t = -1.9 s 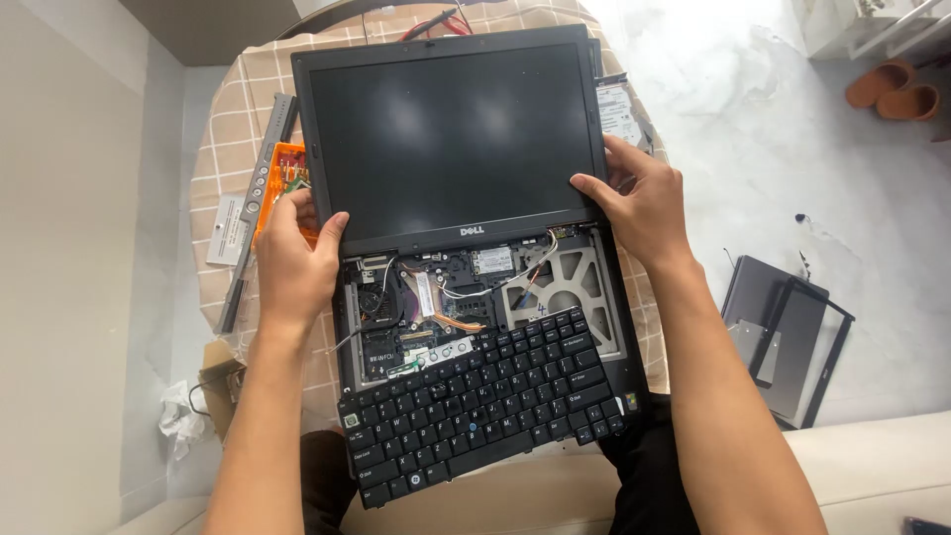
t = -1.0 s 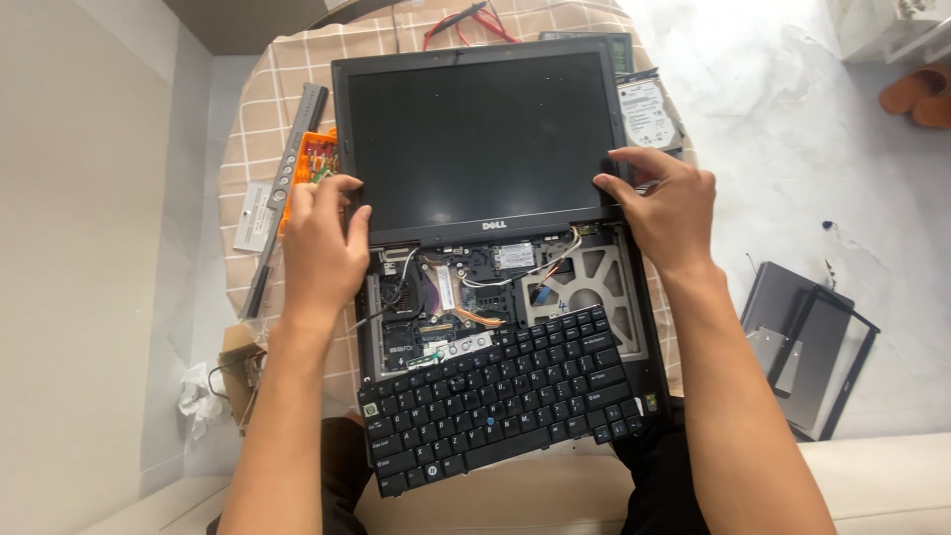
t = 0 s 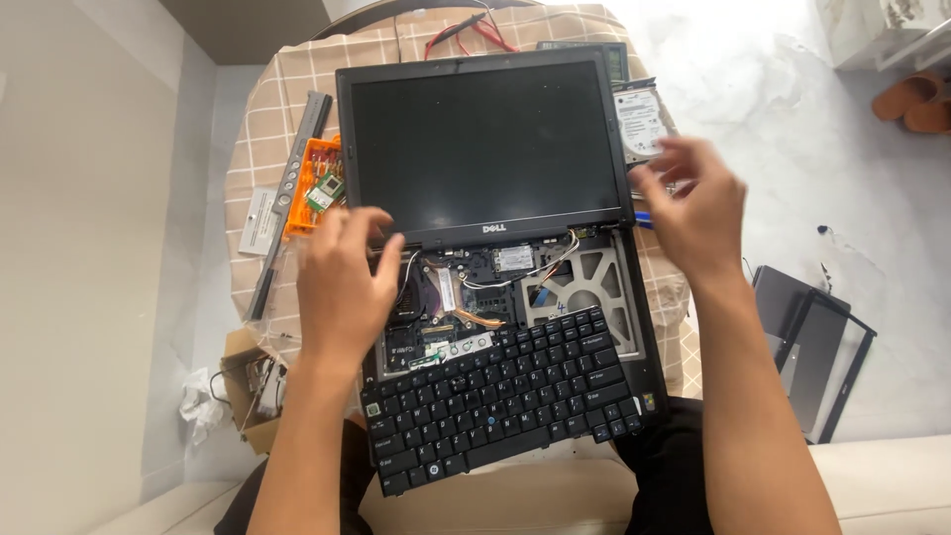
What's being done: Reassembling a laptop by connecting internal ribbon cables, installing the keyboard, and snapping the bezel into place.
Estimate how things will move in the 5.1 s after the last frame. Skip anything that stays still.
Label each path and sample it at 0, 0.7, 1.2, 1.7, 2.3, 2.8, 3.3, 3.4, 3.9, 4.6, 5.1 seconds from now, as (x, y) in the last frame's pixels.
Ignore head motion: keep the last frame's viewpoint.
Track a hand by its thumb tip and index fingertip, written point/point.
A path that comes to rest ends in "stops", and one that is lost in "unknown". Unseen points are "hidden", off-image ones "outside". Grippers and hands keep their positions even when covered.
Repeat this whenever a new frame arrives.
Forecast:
bundle of thin white and gray antenna wires: (541, 269) (544, 261) (548, 239) (525, 240) (545, 251) (541, 241) (545, 243) stops
left hand: (402, 241)/(393, 225) (554, 305)/(547, 243) (548, 258)/(541, 255) (499, 238)/(502, 236) (543, 270)/(542, 269) (527, 251)/(524, 253) (533, 249)/(528, 253) (531, 249)/(529, 254) (533, 249)/(530, 258) (528, 273)/(529, 271) (530, 277)/(531, 277)
right hand: (629, 173)/(654, 144) (567, 255)/(563, 242) (581, 238)/(578, 227) (598, 278)/(582, 266) (581, 256)/(571, 249) (597, 263)/(574, 263) (615, 273)/(584, 249) (614, 281)/(582, 257) (606, 292)/(569, 251) (601, 283)/(562, 261) (603, 279)/(553, 262)

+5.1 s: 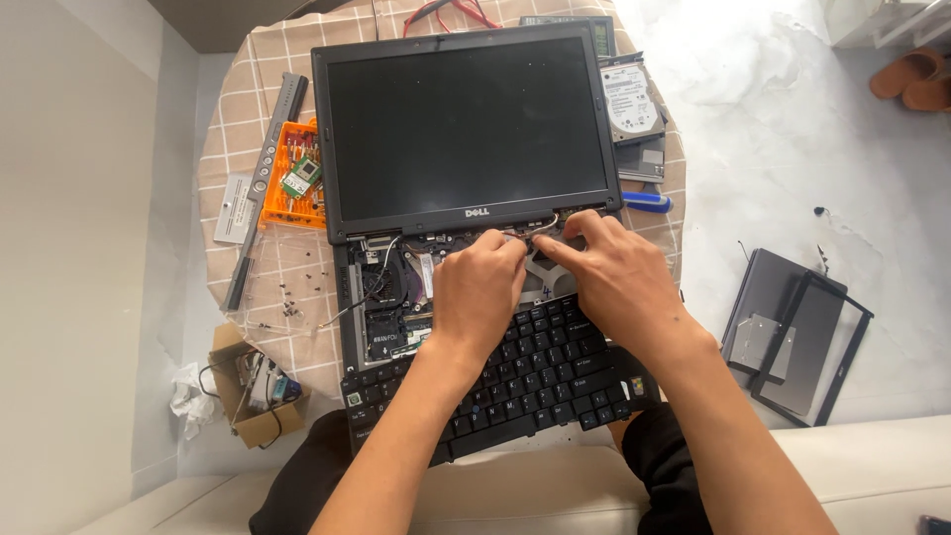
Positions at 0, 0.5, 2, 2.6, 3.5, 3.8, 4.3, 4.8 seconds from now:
bundle of thin white and gray antenna wires: (530, 233) (521, 238) (485, 257) (480, 262) stops
left hand: (516, 262)/(517, 261) (502, 269)/(509, 262) (468, 265)/(473, 260) (463, 266)/(468, 263) (461, 261)/(467, 265) (472, 263)/(467, 247) (471, 257)/(464, 242) (470, 251)/(456, 242)
right hand: (591, 263)/(539, 246) (583, 265)/(534, 252) (530, 279)/(499, 272) (531, 278)/(495, 271) (520, 281)/(482, 272) stops

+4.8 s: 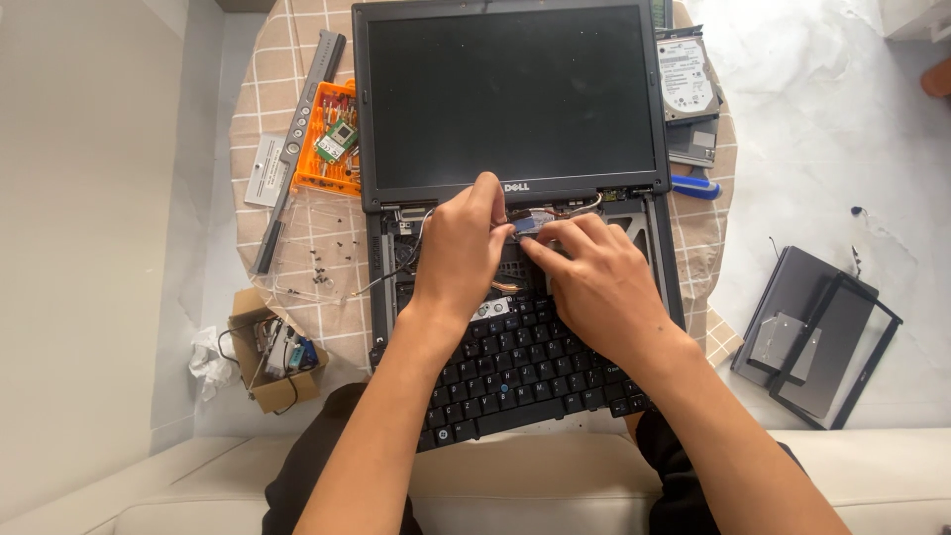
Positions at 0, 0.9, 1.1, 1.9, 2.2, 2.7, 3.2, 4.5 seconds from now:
bundle of thin white and gray antenna wires: (517, 235) (523, 236) (525, 236) (539, 234) (570, 218) (572, 203) (580, 206) (578, 209)
left hand: (510, 229)/(498, 218) (516, 237)/(504, 214) (520, 243)/(507, 217) (533, 232)/(516, 197) (529, 227)/(526, 218) (536, 217)/(554, 209) (562, 220)/(562, 215) (569, 214)/(570, 211)
right hand: (557, 264)/(528, 251) (571, 264)/(539, 251) (560, 262)/(533, 250) (569, 264)/(540, 254) (633, 206)/(618, 193) (643, 229)/(599, 223) (624, 250)/(590, 214) (644, 240)/(607, 221)

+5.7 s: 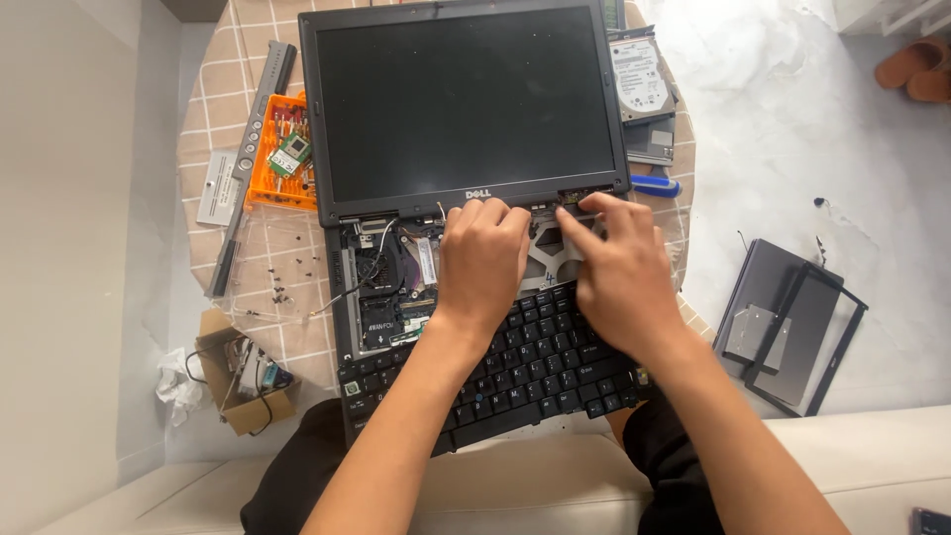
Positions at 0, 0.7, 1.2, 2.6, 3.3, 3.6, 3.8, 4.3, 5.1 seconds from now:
bundle of thin white and gray antenna wires: (535, 217) (526, 218) (528, 236) (516, 243) stops
left hand: (518, 224)/(524, 224) (509, 227)/(514, 227) (518, 256)/(527, 250) (498, 246)/(506, 246) (502, 250)/(511, 256) (493, 246)/(506, 247) (493, 239)/(509, 239) (496, 242)/(507, 241) (490, 254)/(502, 250)
right hand: (590, 258)/(561, 217) (597, 259)/(549, 217) (591, 251)/(538, 229) (581, 259)/(528, 245) (577, 236)/(534, 226) (573, 249)/(538, 244) (569, 255)/(537, 258) (537, 253)/(530, 244) (533, 239)/(531, 240)

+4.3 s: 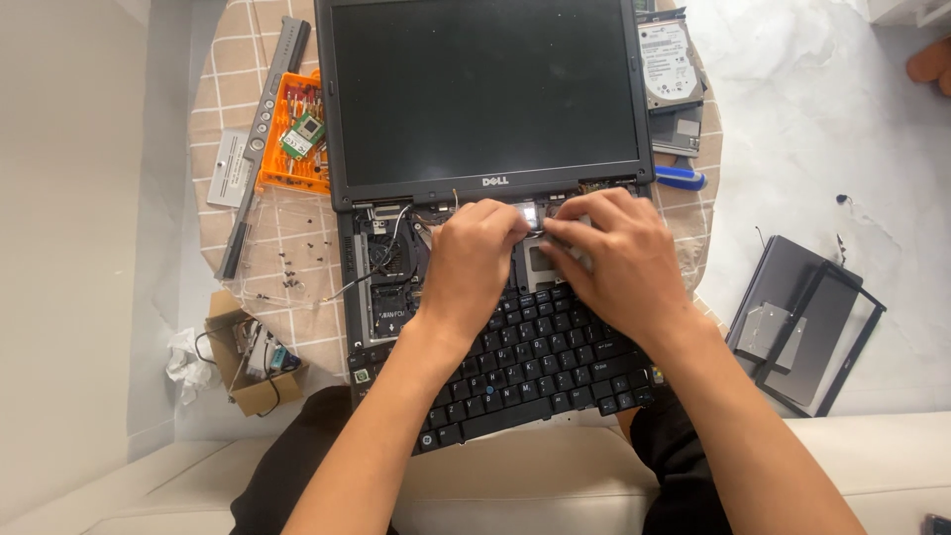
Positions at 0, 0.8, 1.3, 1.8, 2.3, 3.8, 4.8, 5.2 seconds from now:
bundle of thin white and gray antenna wires: (535, 232) (533, 233) (530, 234) (530, 238) (518, 235) (489, 212) stops
left hand: (514, 232)/(526, 232) (507, 244)/(521, 240) (507, 253)/(520, 242) (528, 271)/(521, 250) (516, 275)/(514, 246) (492, 228)/(493, 227) (477, 218)/(480, 219) (480, 216)/(481, 219)
right hand: (557, 245)/(550, 235) (553, 230)/(551, 231) (565, 235)/(548, 240) (559, 249)/(538, 246) (577, 251)/(540, 233) (497, 213)/(490, 206) (523, 213)/(515, 205) (527, 220)/(512, 209)

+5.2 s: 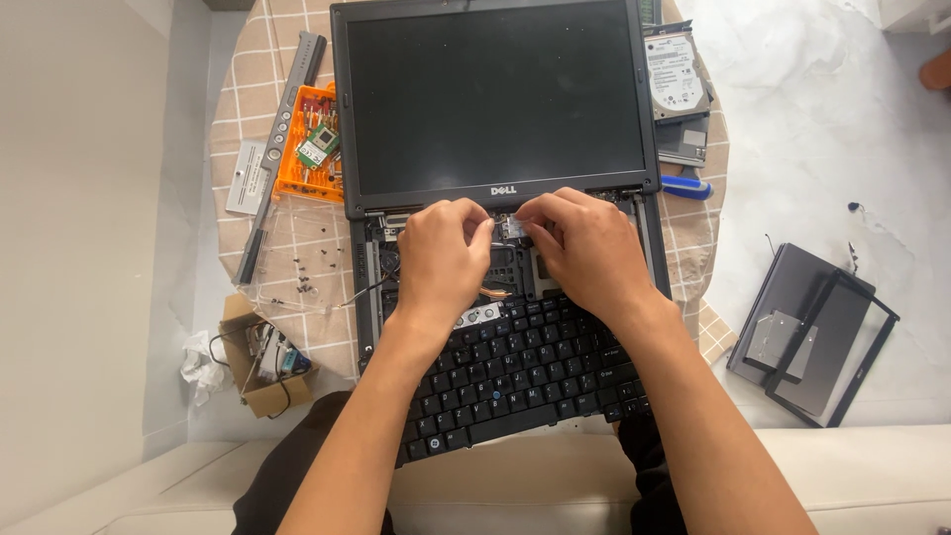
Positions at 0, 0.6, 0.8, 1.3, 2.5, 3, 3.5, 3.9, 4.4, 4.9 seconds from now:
bundle of thin white and gray antenna wires: (498, 226) (498, 224) (499, 225) (498, 226) (493, 235) (485, 236) (484, 236) (482, 236) (472, 228) (465, 237)
left hand: (487, 224)/(488, 227) (486, 226)/(490, 229) (487, 227)/(488, 230) (488, 227)/(490, 230) (476, 232)/(477, 230) (471, 230)/(464, 222) (468, 241)/(466, 232) (463, 240)/(461, 234) (469, 236)/(467, 228) (454, 230)/(462, 232)
right hand: (533, 227)/(518, 216) (529, 233)/(510, 226) (530, 231)/(508, 224) (530, 232)/(509, 229) (539, 236)/(513, 224) (516, 240)/(502, 226) (514, 239)/(500, 225) (512, 240)/(498, 226) (487, 246)/(477, 230) (484, 245)/(475, 242)

